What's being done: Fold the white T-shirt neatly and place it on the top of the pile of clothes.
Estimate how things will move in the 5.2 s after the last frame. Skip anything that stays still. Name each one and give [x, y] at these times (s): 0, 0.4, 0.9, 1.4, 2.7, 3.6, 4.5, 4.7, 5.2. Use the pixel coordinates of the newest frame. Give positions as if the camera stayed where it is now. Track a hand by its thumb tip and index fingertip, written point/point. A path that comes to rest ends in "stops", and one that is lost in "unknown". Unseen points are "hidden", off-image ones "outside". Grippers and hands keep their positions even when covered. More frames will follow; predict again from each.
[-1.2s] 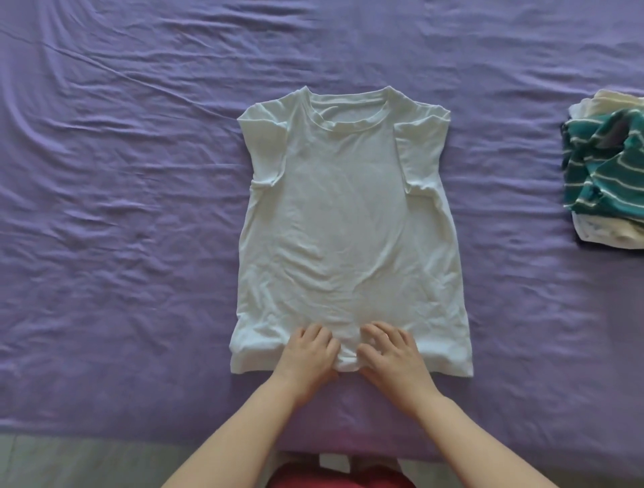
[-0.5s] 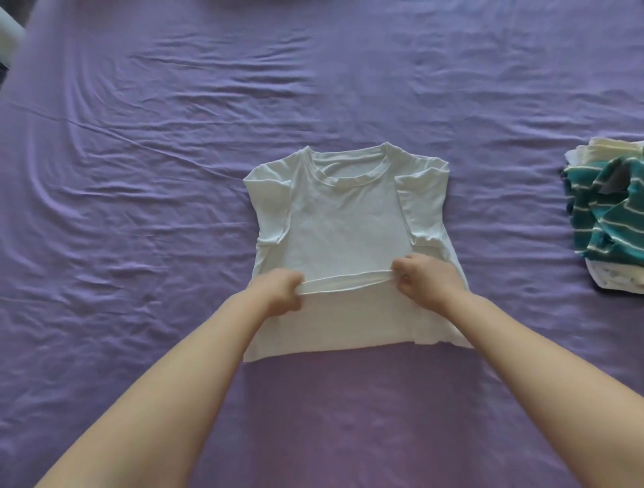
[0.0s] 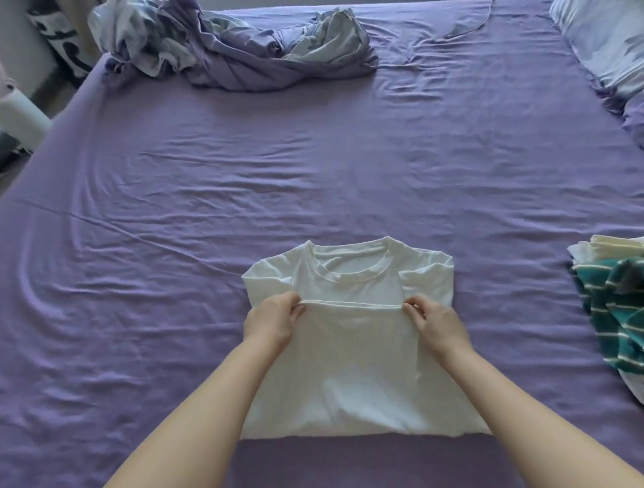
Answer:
white T-shirt: [354, 347] [349, 316] [349, 311] [359, 308] [347, 307] [303, 320] [312, 322] [352, 315] outside
left hand: [301, 300]/[295, 310] [292, 237]/[284, 244] [363, 291]/[368, 293] [423, 288]/[412, 253] [375, 238]/[378, 249] [258, 293]/[270, 276] [299, 317]/[282, 265] [335, 312]/[320, 250] [641, 329]/[588, 236]
right hand: [405, 305]/[403, 309] [391, 236]/[388, 240] [381, 290]/[385, 250] [443, 255]/[447, 250] [394, 331]/[398, 299] [244, 414]/[241, 376] [341, 311]/[337, 265] [387, 305]/[388, 254] outside

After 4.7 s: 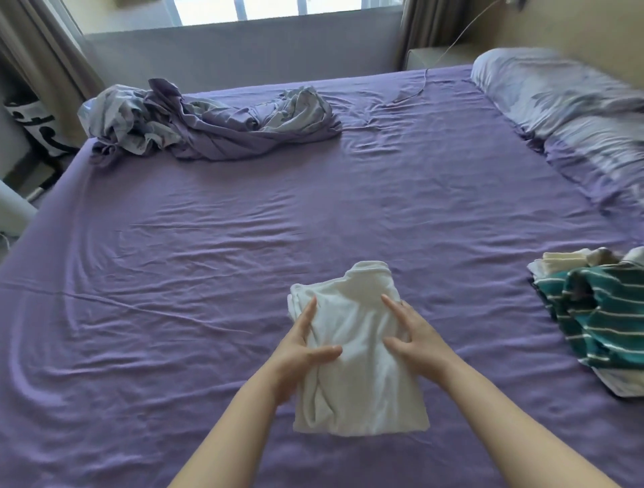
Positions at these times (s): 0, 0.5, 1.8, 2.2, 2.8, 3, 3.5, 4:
white T-shirt: [357, 352] [597, 325] [633, 310] [627, 313] outside outside outside outside
pile of folded clothes: [596, 317] [596, 317] [596, 317] [594, 403] outside outside outside outside
left hand: [343, 352]/[320, 297] [587, 327]/[533, 258] [613, 306]/[568, 269] [624, 292]/[597, 308] outside outside outside outside
right hand: [386, 338]/[379, 292] [615, 311]/[598, 258] [643, 303]/outside outside/[632, 305] outside outside outside outside

